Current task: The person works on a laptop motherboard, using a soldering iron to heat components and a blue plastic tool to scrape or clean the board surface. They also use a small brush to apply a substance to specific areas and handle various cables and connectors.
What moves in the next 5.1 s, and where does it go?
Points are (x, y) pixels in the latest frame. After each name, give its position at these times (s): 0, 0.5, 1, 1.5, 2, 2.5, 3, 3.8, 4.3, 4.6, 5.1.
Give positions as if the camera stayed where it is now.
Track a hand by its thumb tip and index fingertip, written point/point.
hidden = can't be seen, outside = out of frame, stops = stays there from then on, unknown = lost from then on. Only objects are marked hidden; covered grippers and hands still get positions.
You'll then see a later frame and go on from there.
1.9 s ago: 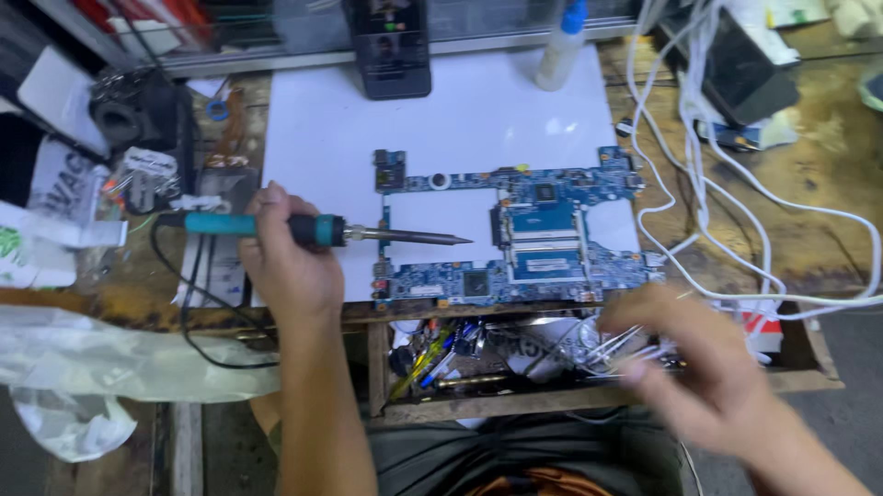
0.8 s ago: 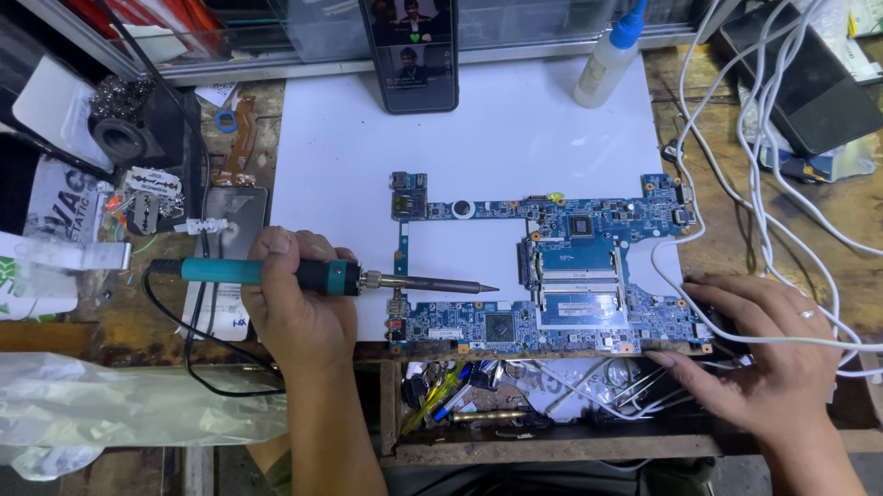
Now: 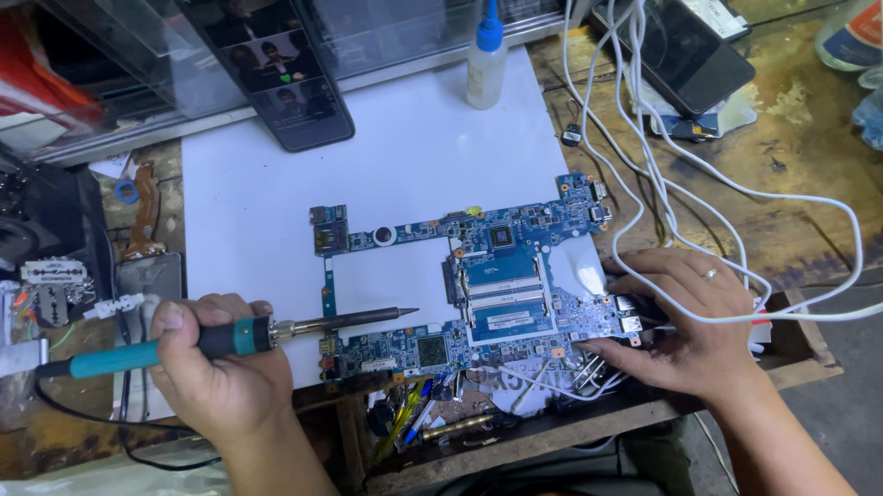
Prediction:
teal soldering iron: (232, 338) (233, 333) (233, 334) (231, 336) (231, 337) (228, 335) (219, 329) (143, 301) (154, 292) (159, 297) (155, 299)
blue laptop motherboard: (490, 285) (490, 286) (491, 285) (491, 287) (491, 288) (489, 289) (492, 289) (500, 222) (487, 181) stops
white cable: (704, 320) (701, 322) (702, 323) (698, 324) (699, 325) (694, 328) (696, 328) (726, 281) (722, 232) stops
left hand: (170, 315)/(204, 327) (167, 313)/(208, 330) (169, 314)/(201, 321) (169, 310)/(193, 312) (172, 310)/(195, 313) (167, 311)/(188, 312) (148, 308)/(191, 313) (55, 336)/(144, 319) (72, 326)/(153, 318) (72, 320)/(151, 307) (72, 323)/(142, 304)
right hand: (590, 334)/(618, 286) (588, 337)/(618, 288) (587, 339)/(619, 289) (588, 337)/(619, 288) (586, 340)/(618, 291) (585, 339)/(615, 293) (589, 343)/(616, 295) (644, 216)/(655, 213) (651, 175)/(653, 181) (644, 169)/(647, 176) (654, 177)/(647, 172)

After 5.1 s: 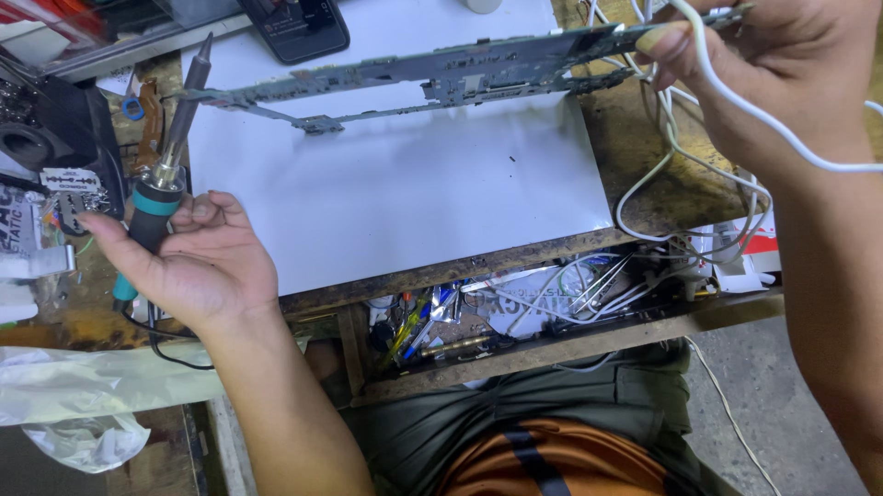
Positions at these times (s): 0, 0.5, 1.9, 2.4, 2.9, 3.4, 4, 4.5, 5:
teal soldering iron: (155, 205) (159, 205) outside outside outside (0, 227) stops
blue laptop motherboard: (476, 72) (472, 179) (491, 208) (490, 216) (489, 207) (477, 212) (470, 216) (472, 204) (470, 205)
white cable: (751, 109) (686, 250) (654, 198) (649, 230) (663, 215) (688, 231) (694, 243) (679, 226) (679, 227)
wooden drawer: (579, 344) (579, 344) (579, 344) (579, 344) (579, 344) (579, 344) (597, 392) (602, 378) (602, 378)
left hand: (86, 230)/(149, 215) (82, 232)/(149, 212) outside outside outside (272, 358)/(259, 337) (526, 429)/(500, 398) (466, 314)/(453, 298) (488, 361)/(462, 332)
right hand: (672, 42)/(664, 39) (604, 233)/(610, 182) (633, 292)/(630, 203) (634, 260)/(637, 187) (633, 247)/(631, 191) (619, 243)/(631, 191) (607, 252)/(618, 196) (607, 242)/(618, 183) (604, 242)/(612, 183)

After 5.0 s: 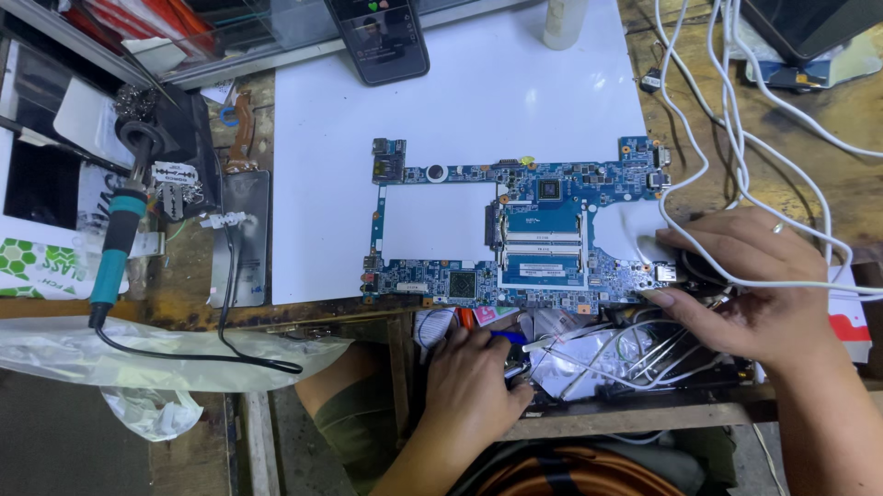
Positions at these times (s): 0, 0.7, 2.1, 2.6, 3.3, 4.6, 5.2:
blue laptop motherboard: (531, 237) (528, 236) (529, 237) (528, 247) (507, 288) (486, 347) (486, 344)
blue-handled cutters: (510, 339) (494, 359) (452, 370) (458, 409) (439, 373) (504, 410) (511, 363)
white cable: (742, 282) (734, 286) (799, 241) (758, 218) (755, 338) (670, 294) (670, 294)
left hand: (525, 389)/(500, 356) (491, 388)/(480, 332) (430, 371)/(436, 351) (452, 431)/(494, 382) (475, 356)/(473, 345) (522, 439)/(465, 439) (533, 392)/(474, 384)
right hand: (660, 287)/(675, 230) (654, 289)/(672, 232) (739, 214)/(752, 134) (619, 233)/(632, 151) (642, 346)/(669, 268) (597, 357)/(557, 355) (595, 341)/(566, 387)

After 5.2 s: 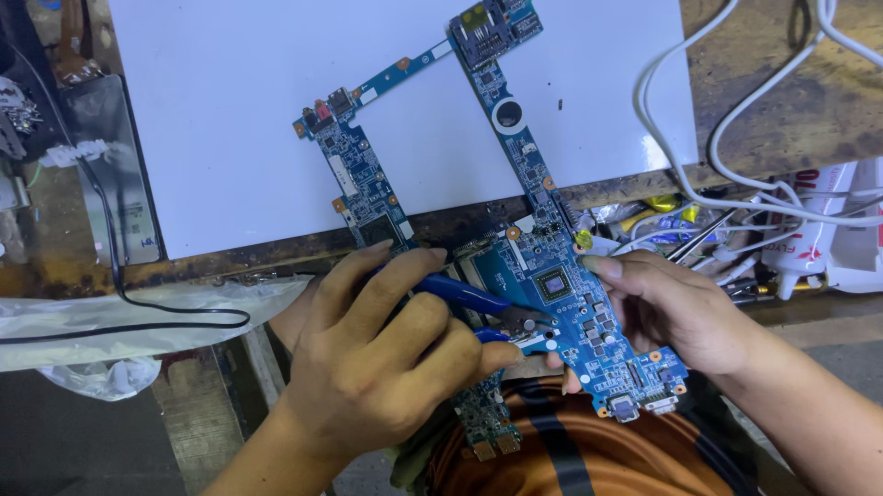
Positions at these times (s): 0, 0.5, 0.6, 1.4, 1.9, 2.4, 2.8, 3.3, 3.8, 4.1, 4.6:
blue laptop motherboard: (469, 276) (466, 280) (466, 279) (465, 265) (464, 255) (455, 253) (452, 251) (453, 242) (453, 231) (452, 228) (471, 223)
blue-handled cutters: (488, 316) (489, 314) (488, 315) (484, 324) (471, 329) (454, 341) (448, 347) (440, 349) (434, 363) (429, 367) (429, 391)
left hand: (518, 351)/(443, 347) (518, 352)/(447, 346) (519, 355)/(450, 346) (520, 350)/(464, 300) (512, 356)/(449, 305) (498, 362)/(429, 321) (490, 364)/(423, 327) (485, 362)/(418, 332) (480, 365)/(406, 344) (474, 364)/(400, 338) (468, 406)/(397, 429)
right hand: (604, 261)/(568, 316) (610, 265)/(609, 304) (611, 267)/(608, 308) (594, 259)/(551, 314) (593, 257)/(536, 293) (579, 265)/(517, 295) (575, 269)/(513, 302) (569, 268)/(508, 275) (565, 276)/(506, 262) (560, 279)/(501, 258) (592, 265)/(522, 257)

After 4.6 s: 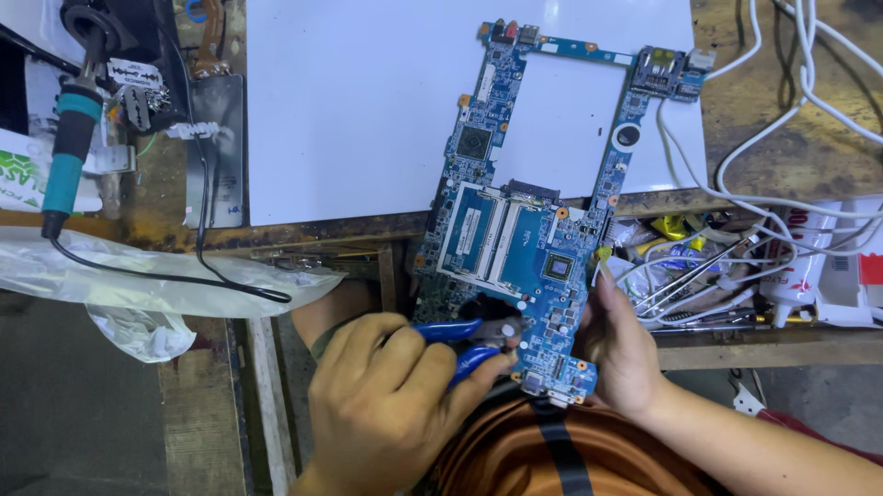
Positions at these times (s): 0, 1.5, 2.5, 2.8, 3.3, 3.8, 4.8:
blue-handled cutters: (470, 342) (518, 293) (515, 309) (512, 312) (499, 310) (501, 246) (511, 248)
left hand: (502, 359)/(440, 370) (540, 324)/(510, 278) (551, 329)/(501, 299) (549, 330)/(499, 297) (532, 335)/(482, 330) (528, 274)/(479, 262) (537, 271)/(496, 222)
right hand: (605, 274)/(543, 265) (602, 271)/(540, 263) (601, 271)/(539, 269) (599, 270)/(537, 267) (593, 276)/(533, 274) (595, 274)/(530, 283) (594, 275)/(528, 283)

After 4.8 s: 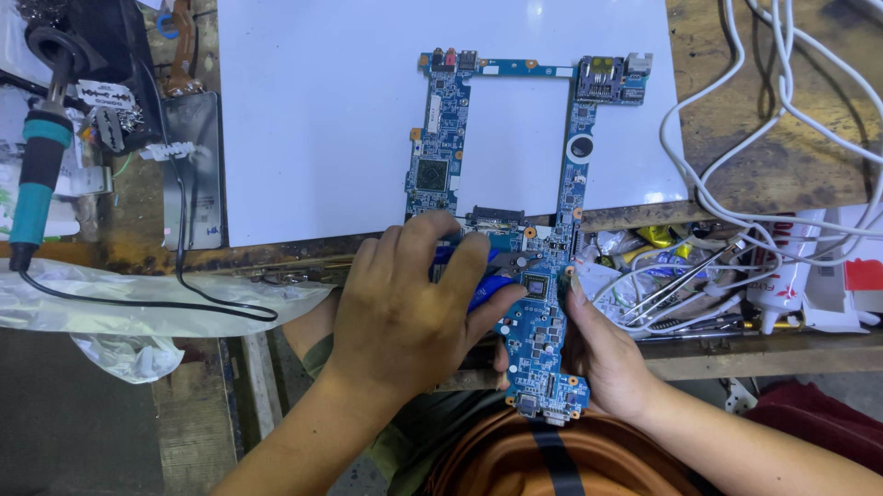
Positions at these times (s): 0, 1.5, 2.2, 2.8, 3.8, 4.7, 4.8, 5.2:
blue laptop motherboard: (481, 251) (478, 223) (480, 240) (481, 235) (478, 228) (479, 234) (482, 231) (459, 237)
blue-handled cutters: (487, 273) (494, 277) (480, 258) (485, 267) (489, 282) (483, 436) (495, 437) outside
left hand: (515, 294)/(471, 248) (523, 286)/(468, 274) (502, 288)/(470, 236) (513, 285)/(466, 252) (522, 288)/(464, 271) (504, 453)/(468, 407) (512, 444)/(489, 404) (488, 468)/(447, 457)
right hand: (579, 287)/(515, 296) (552, 292)/(510, 300) (566, 285)/(483, 301) (568, 282)/(482, 312) (552, 291)/(498, 298) (575, 281)/(499, 280) (574, 277)/(495, 282) (600, 287)/(512, 250)

